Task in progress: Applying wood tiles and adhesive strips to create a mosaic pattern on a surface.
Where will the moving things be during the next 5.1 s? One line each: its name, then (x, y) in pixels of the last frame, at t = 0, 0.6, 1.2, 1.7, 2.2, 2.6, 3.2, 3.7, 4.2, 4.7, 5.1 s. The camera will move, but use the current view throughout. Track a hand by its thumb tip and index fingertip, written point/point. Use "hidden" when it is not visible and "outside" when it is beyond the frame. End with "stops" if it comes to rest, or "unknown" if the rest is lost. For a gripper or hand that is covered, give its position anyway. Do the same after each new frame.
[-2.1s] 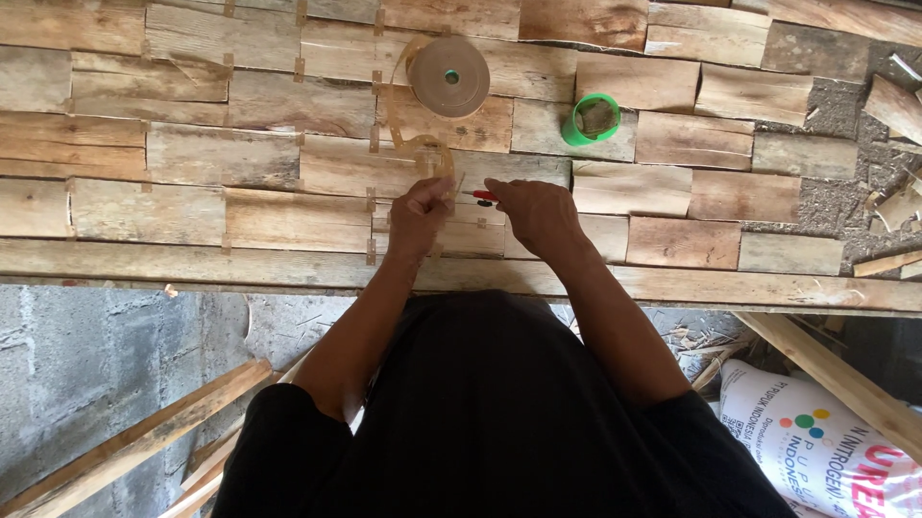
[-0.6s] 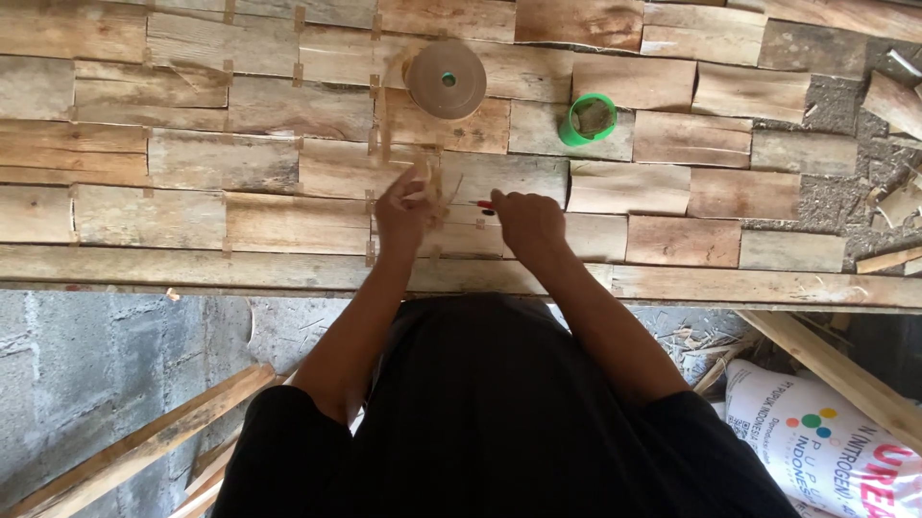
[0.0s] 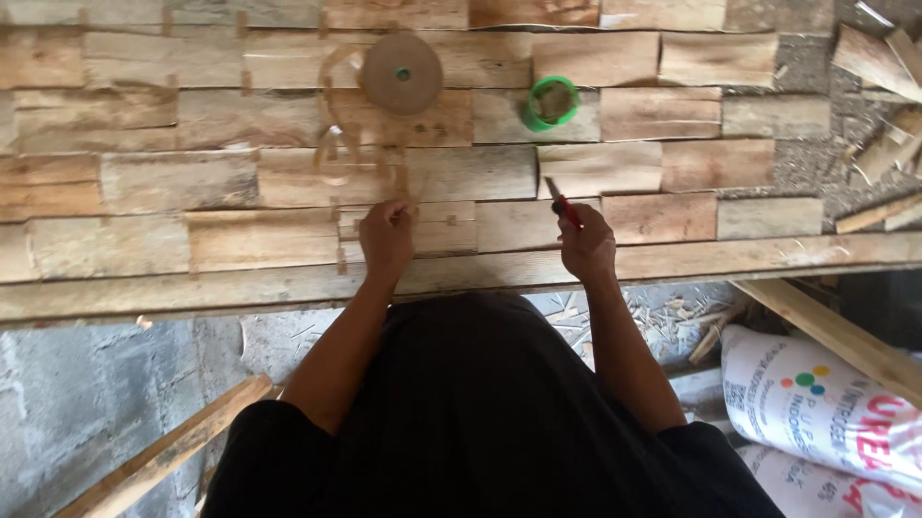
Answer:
red utility knife: (563, 207) (538, 210) (389, 145) (335, 153) (350, 150) stops
left hand: (406, 210)/(405, 206) (395, 216)/(391, 210) (347, 266)/(343, 264) (340, 281)/(336, 277) (353, 278)/(349, 272) (388, 268)/(386, 260) (447, 229)/(441, 210) (499, 196)/(493, 155) stops
right hand: (563, 218)/(563, 208) (540, 220)/(546, 202) (397, 154)/(389, 138) (343, 149)/(323, 138) (372, 134)/(363, 116) (527, 115)/(570, 62) (620, 135)/(637, 107) (602, 149)/(604, 118) (600, 142)/(599, 120) stops

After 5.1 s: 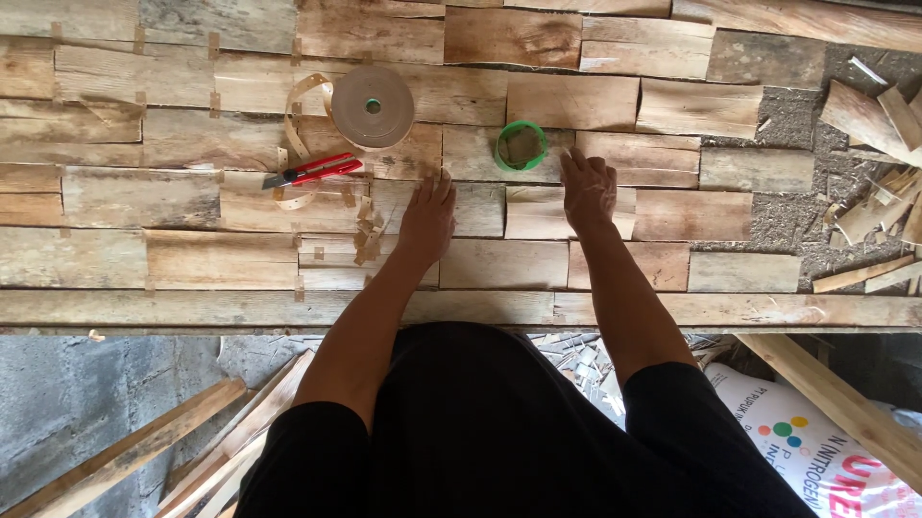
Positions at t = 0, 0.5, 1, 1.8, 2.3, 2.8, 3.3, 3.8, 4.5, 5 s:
short brown paper tape strip: hidden hidden (364, 225) (359, 197) (447, 248) (494, 196) (505, 152) (509, 149) (519, 146) (519, 151)
left hand: (456, 221)/(452, 183) (448, 227)/(447, 189) (354, 227)/(354, 216) (362, 206)/(364, 204) (447, 251)/(448, 250) (487, 196)/(488, 193) (490, 157)/(483, 141) (508, 144)/(491, 140) (508, 145)/(498, 132) (505, 151)/(505, 142)
right hand: (562, 175)/(563, 155) (572, 180)/(560, 156) (539, 208)/(541, 188) (508, 251)/(509, 234) (456, 244)/(445, 234) (502, 197)/(500, 193) (522, 150)/(530, 139) (519, 150)/(529, 140) (537, 146)/(550, 129) (526, 148)/(540, 128)

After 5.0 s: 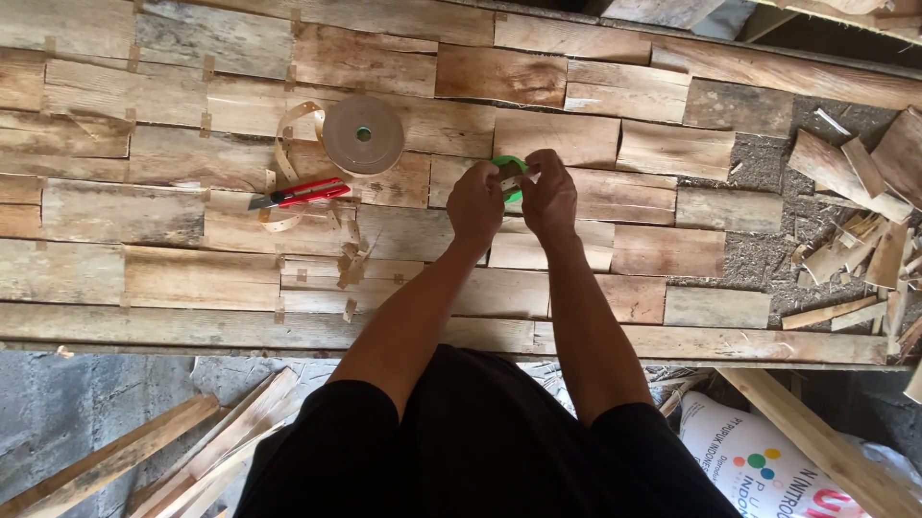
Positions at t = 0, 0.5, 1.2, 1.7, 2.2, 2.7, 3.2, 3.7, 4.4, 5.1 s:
short brown paper tape strip: (510, 183) (505, 184) (481, 187) (424, 243) (412, 216) (404, 206) (402, 205) (403, 202) (403, 202) (403, 215)
left hand: (496, 182)/(496, 173) (496, 178)/(489, 164) (470, 191)/(455, 176) (425, 242)/(408, 230) (409, 249)/(404, 234) (404, 256)/(410, 229) (405, 253)/(409, 222) (406, 253)/(409, 222) (408, 254)/(409, 223) (347, 261)/(347, 239)
right hand: (517, 180)/(530, 163) (502, 178)/(518, 169) (539, 179)/(538, 180) (435, 229)/(438, 229) (419, 206)/(420, 206) (417, 199)/(419, 198) (410, 197)/(416, 197) (417, 192)/(422, 187) (410, 188)/(421, 188) (405, 225)/(406, 198)

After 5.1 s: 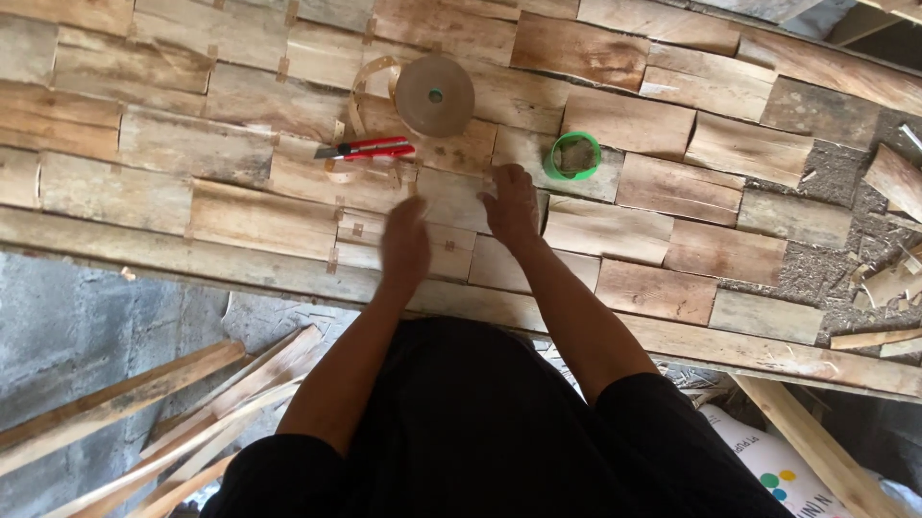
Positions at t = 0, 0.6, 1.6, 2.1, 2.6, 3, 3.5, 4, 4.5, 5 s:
green cup with sponge: (573, 157) (573, 157) (573, 157) (573, 157) (564, 152) (555, 164) stops
short brown paper tape strip: hidden (372, 272) (415, 240) (404, 240) (381, 260) (426, 246) (541, 190) (559, 174) (557, 169) (565, 172)
left hand: (421, 225)/(425, 202) (371, 273)/(363, 257) (411, 240)/(422, 241) (402, 246)/(400, 234) (379, 261)/(374, 252) (428, 243)/(422, 227) (537, 190)/(534, 170) (535, 177)/(547, 144) (557, 165)/(535, 151) (557, 163)/(539, 153)
right hand: (481, 197)/(489, 170) (421, 236)/(413, 217) (425, 240)/(426, 238) (478, 228)/(492, 205) (543, 176)/(581, 122) (530, 172)/(566, 142) (549, 195)/(549, 194) (575, 178)/(584, 170) (568, 174)/(588, 165) (588, 179)/(610, 169)

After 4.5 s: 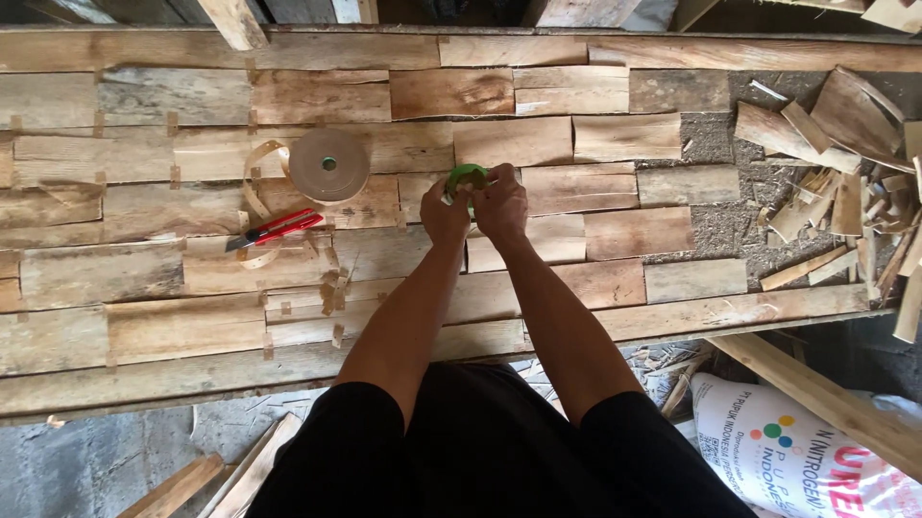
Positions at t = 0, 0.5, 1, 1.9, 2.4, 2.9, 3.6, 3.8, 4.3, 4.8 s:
short brown paper tape strip: (470, 189) (476, 188) (487, 188) (479, 191) (464, 198) (423, 256) (407, 275) (405, 277) stops
left hand: (470, 185)/(448, 179) (469, 183)/(451, 179) (478, 190)/(473, 179) (470, 190)/(461, 172) (454, 203)/(439, 188) (407, 271)/(393, 258) (408, 330)/(404, 307) (415, 331)/(412, 298) (421, 333)/(411, 293) (418, 336)/(405, 295)
right hand: (478, 189)/(493, 176) (496, 188)/(510, 173) (497, 182)/(506, 161) (478, 187)/(492, 183) (492, 188)/(494, 187) (433, 253)/(436, 255) (412, 268)/(418, 265) (412, 268)/(416, 266) (415, 261)/(421, 256) (406, 266)/(418, 257)

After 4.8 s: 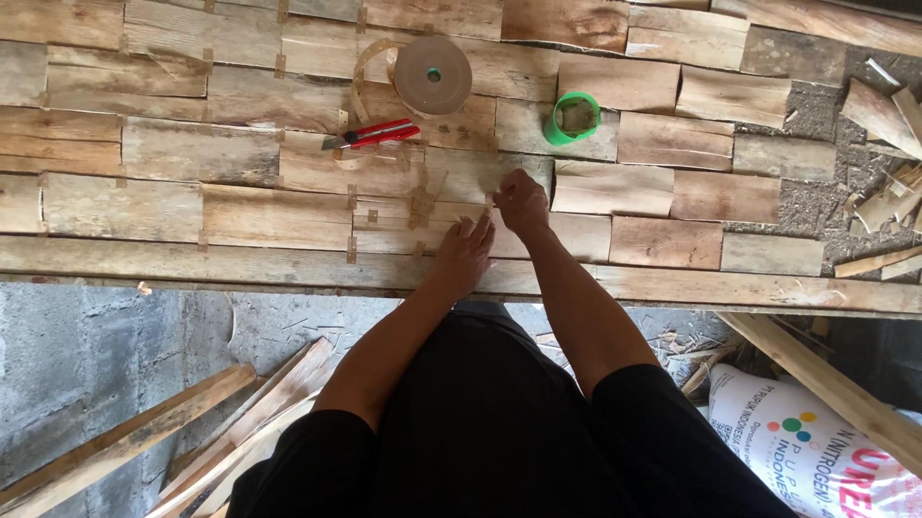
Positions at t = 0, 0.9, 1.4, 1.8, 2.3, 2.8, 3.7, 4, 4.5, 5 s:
green cup with sponge: (573, 119) (573, 118) (574, 116) (539, 166) stops
short brown paper tape strip: hidden hidden hidden hidden (420, 247) (413, 252) (526, 211) (533, 189) (531, 169) (540, 173)
left hand: (494, 264)/(491, 220) (412, 270)/(413, 257) (403, 275)/(397, 262) (410, 263)/(409, 248) (426, 259)/(420, 243) (422, 256)/(417, 251) (522, 214)/(519, 213) (527, 189)/(523, 188) (532, 165)/(501, 167) (528, 164)/(501, 168)
right hand: (491, 194)/(505, 187) (558, 142)/(605, 107) (555, 136)/(598, 86) (525, 186)/(562, 134) (515, 196)/(567, 136) (486, 244)/(510, 217) (539, 215)/(536, 205) (540, 191)/(544, 188) (540, 170)/(558, 160) (558, 177)/(577, 167)

